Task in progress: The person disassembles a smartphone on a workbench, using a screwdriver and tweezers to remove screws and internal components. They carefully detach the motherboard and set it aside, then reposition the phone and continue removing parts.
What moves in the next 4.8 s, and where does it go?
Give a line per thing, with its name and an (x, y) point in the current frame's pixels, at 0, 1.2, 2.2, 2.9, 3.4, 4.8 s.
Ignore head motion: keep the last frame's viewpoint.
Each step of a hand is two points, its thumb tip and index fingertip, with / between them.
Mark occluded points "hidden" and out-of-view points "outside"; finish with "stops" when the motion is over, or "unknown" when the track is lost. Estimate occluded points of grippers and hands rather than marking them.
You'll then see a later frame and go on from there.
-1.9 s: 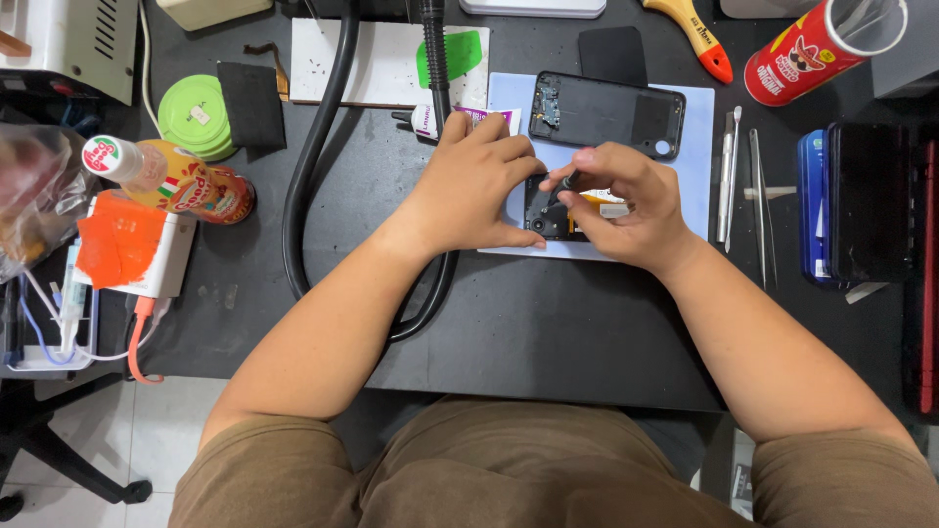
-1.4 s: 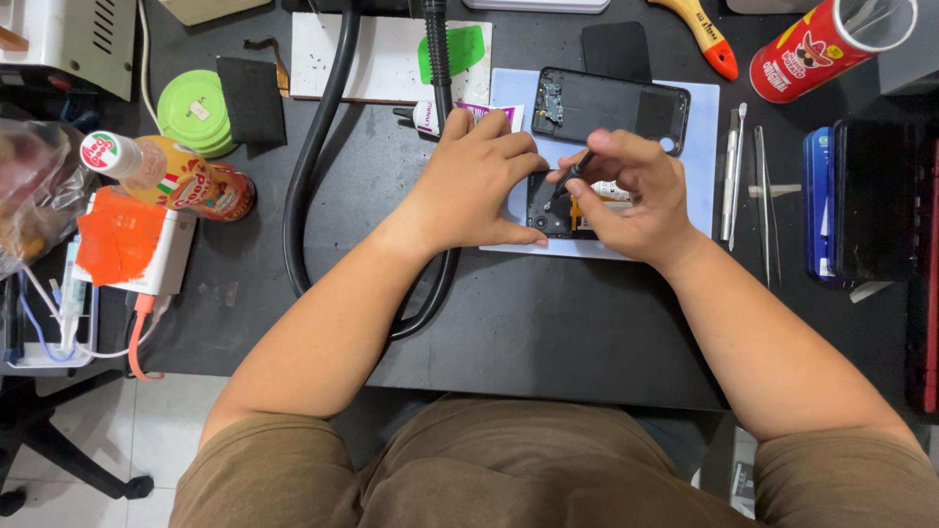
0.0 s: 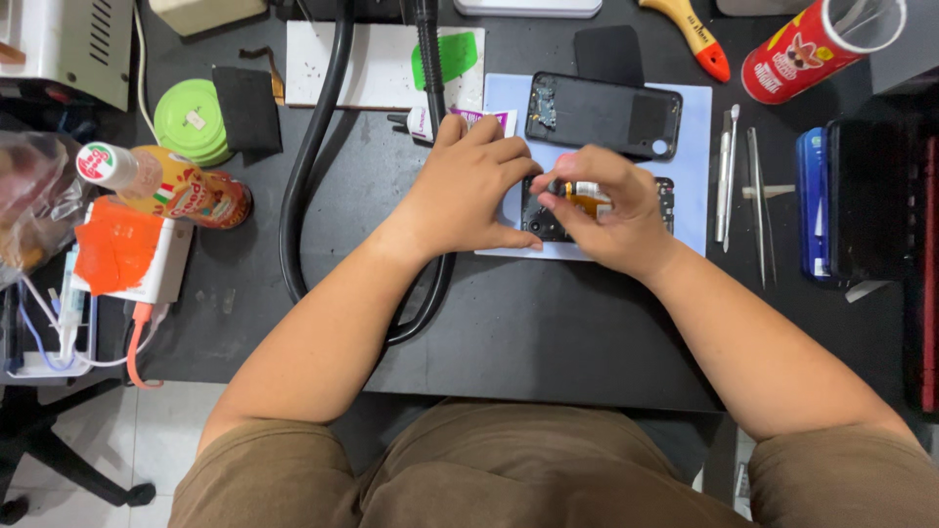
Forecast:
precision screwdriver with red cap: (558, 185) (561, 204) (573, 195) (571, 191) (571, 187) (576, 182)
left hand: (532, 250)/(527, 177) (534, 253)/(534, 173) (535, 256)/(535, 169) (542, 232)/(536, 199) (535, 218)/(534, 204) (540, 216)/(536, 205)
right hand: (545, 200)/(560, 166) (559, 203)/(573, 186) (572, 199)/(584, 181) (579, 195)/(588, 176) (564, 193)/(587, 171) (574, 186)/(609, 153)

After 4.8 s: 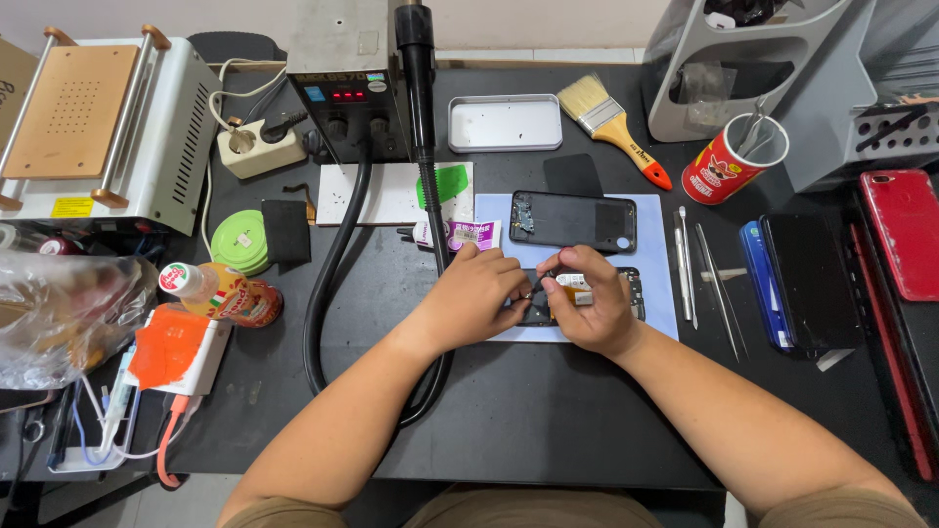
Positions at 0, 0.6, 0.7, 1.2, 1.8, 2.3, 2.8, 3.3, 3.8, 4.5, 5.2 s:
opened smartphone with exposed battery: (577, 295) (576, 296) (572, 298) (572, 298) (572, 298) (572, 298) (571, 296) (571, 296) (568, 299) (561, 297) (452, 257)
precision screwdriver with red cap: (546, 276) (564, 263) (563, 263) (577, 244) (577, 241) (582, 241) (557, 282) (571, 271) (578, 264) (644, 195) (596, 243)
small black motherboard cover: (534, 304) (534, 304) (534, 304) (534, 304) (534, 304) (534, 304) (534, 304) (534, 304) (524, 301) (512, 299) (433, 207)
left hand: (523, 306)/(519, 297) (520, 294)/(516, 282) (519, 283)/(515, 275) (501, 252)/(499, 250) (514, 263)/(509, 259) (522, 276)/(513, 256) (511, 333)/(523, 271) (519, 334)/(525, 266) (529, 340)/(524, 267) (528, 328)/(523, 280) (441, 212)/(453, 211)
right hand: (547, 280)/(566, 252) (565, 268)/(593, 238) (567, 267)/(594, 237) (574, 251)/(612, 221) (575, 248)/(614, 223) (578, 246)/(618, 225) (540, 288)/(570, 262) (555, 275)/(591, 249) (567, 270)/(619, 236) (643, 192)/(681, 177) (573, 250)/(574, 219)

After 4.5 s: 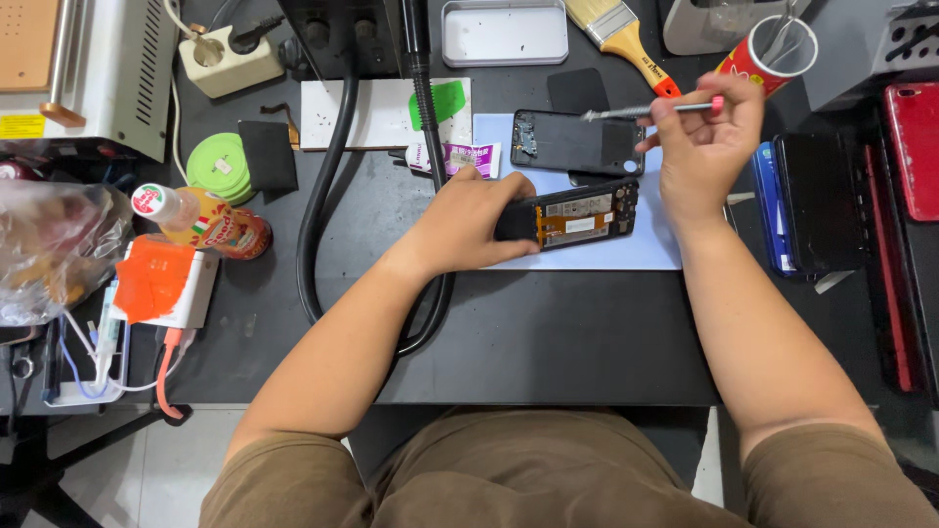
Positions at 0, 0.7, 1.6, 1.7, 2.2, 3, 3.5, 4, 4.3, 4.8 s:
opened smartphone with exposed battery: (566, 219) (451, 175) (477, 189) (478, 189) (477, 197) (474, 198) (481, 195) stops
precision screwdriver with red cap: (657, 109) (602, 164) (560, 197) stops
long metal tweezers: (731, 220) (731, 220) (731, 220) (727, 219) (716, 214) (625, 81) (622, 86) (610, 152) (580, 159) (622, 150)
small black motherboard cover: (515, 221) (430, 117) (469, 134) (472, 133) (474, 142) (471, 141) (481, 142) stops
left hand: (532, 252)/(528, 200) (439, 122)/(451, 122) (481, 137)/(497, 134) (482, 143)/(494, 135) (477, 152)/(499, 144) (479, 148)/(494, 144) (514, 177)/(509, 147) (518, 187)/(509, 149) (519, 198)/(508, 155) (515, 187)/(508, 150)
right hand: (660, 101)/(704, 83) (580, 169)/(584, 133) (593, 192)/(604, 159) (649, 190)/(672, 152) (718, 240)/(737, 216) (612, 101)/(626, 76) (579, 126)/(611, 80) (566, 185)/(591, 182) (532, 193)/(572, 192) (569, 171)/(594, 182)

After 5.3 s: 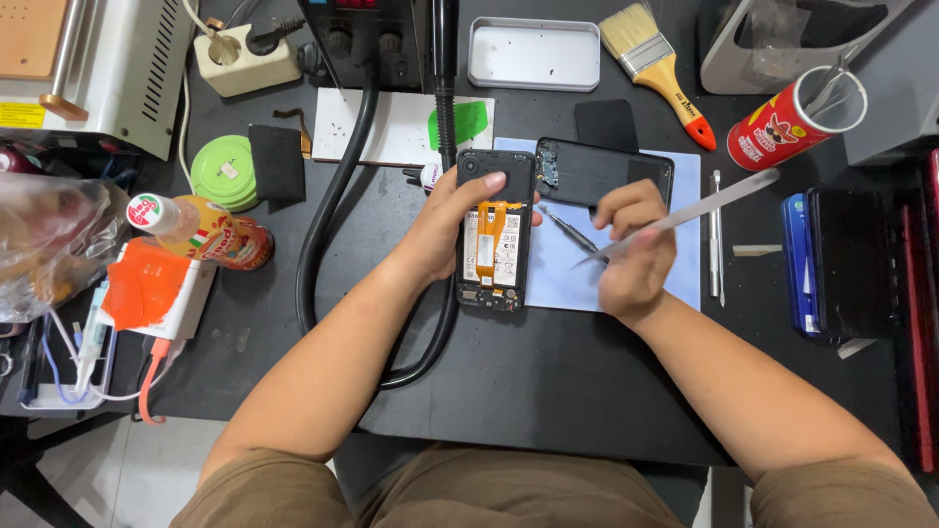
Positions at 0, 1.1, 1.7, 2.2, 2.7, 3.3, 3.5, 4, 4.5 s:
long metal tweezers: (675, 219) (628, 253) (639, 228) (632, 255) (633, 219) (643, 218) (641, 215) (684, 194) (738, 207)
left hand: (498, 178)/(522, 176) (522, 216)/(522, 176) (520, 214)/(522, 180) (514, 185)/(516, 172) (512, 188)/(524, 186) (520, 194)/(525, 186) (522, 194)/(529, 184) (511, 176)/(525, 184) (495, 171)/(528, 203)
right hand: (651, 231)/(624, 229) (566, 220)/(578, 214) (577, 215)/(586, 207) (570, 226)/(579, 225) (582, 213)/(589, 207) (585, 210)/(592, 204) (588, 207)/(593, 200) (691, 190)/(677, 180) (744, 231)/(747, 235)

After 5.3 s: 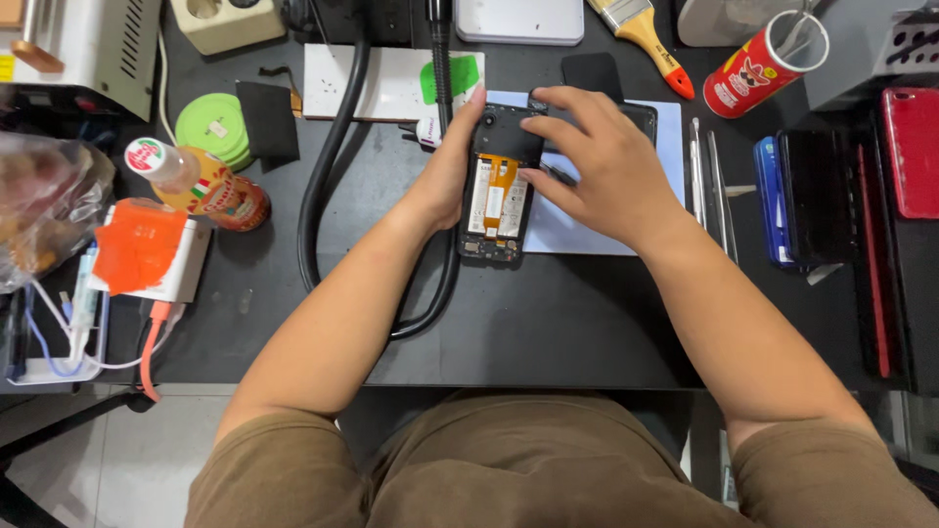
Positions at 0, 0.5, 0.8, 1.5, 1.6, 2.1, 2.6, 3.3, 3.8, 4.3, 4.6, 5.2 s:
precision screwdriver with red cap: (559, 175) (559, 175) (559, 175) (559, 175) (559, 175) (559, 175) (559, 175) (559, 175) (559, 175) (644, 172) (683, 158) (658, 147)
small black motherboard cover: (509, 133) (519, 122) (577, 70) (640, 115) (641, 115) (678, 108) (648, 125) (646, 125) (642, 108) (638, 88) stops
left hand: (474, 93)/(528, 112) (482, 97)/(536, 132) (477, 89)/(538, 129) (482, 91)/(541, 131) (487, 91)/(542, 136) (487, 94)/(541, 135) (491, 97)/(540, 137) (492, 98)/(540, 136) (492, 97)/(540, 134) (490, 96)/(540, 134) (492, 95)/(541, 134) (488, 111)/(539, 140)
right hand: (530, 176)/(533, 128) (552, 141)/(542, 118) (607, 79)/(603, 73) (658, 112)/(661, 112) (661, 113)/(665, 110) (677, 82)/(682, 73) (645, 132)/(648, 113) (644, 148)/(646, 129) (602, 173)/(616, 153) (639, 182)/(640, 151) (678, 160)/(693, 134) (557, 160)/(575, 141)

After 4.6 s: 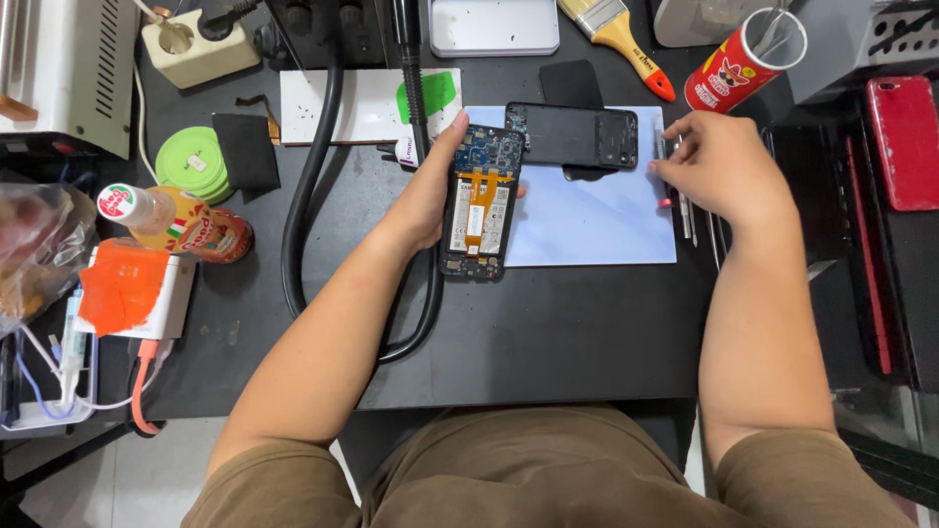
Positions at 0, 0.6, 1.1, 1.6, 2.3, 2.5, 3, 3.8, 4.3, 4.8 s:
opened smartphone with exposed battery: (481, 202) (484, 204) (485, 188) (520, 142) (492, 183) (488, 187) (486, 191) stops
precision screwdriver with red cap: (662, 166) (632, 158) stops
left hand: (460, 116)/(515, 150) (459, 131)/(514, 155) (443, 124)/(502, 125) (495, 181)/(506, 129) (482, 168)/(488, 132) (486, 167)/(487, 146) (488, 165)/(488, 151) stops
right hand: (657, 167)/(671, 139) (529, 177)/(545, 158) (497, 228)/(488, 184) (538, 174)/(524, 142) (516, 213)/(501, 176) (508, 223)/(499, 177) (504, 230)/(496, 180) stops

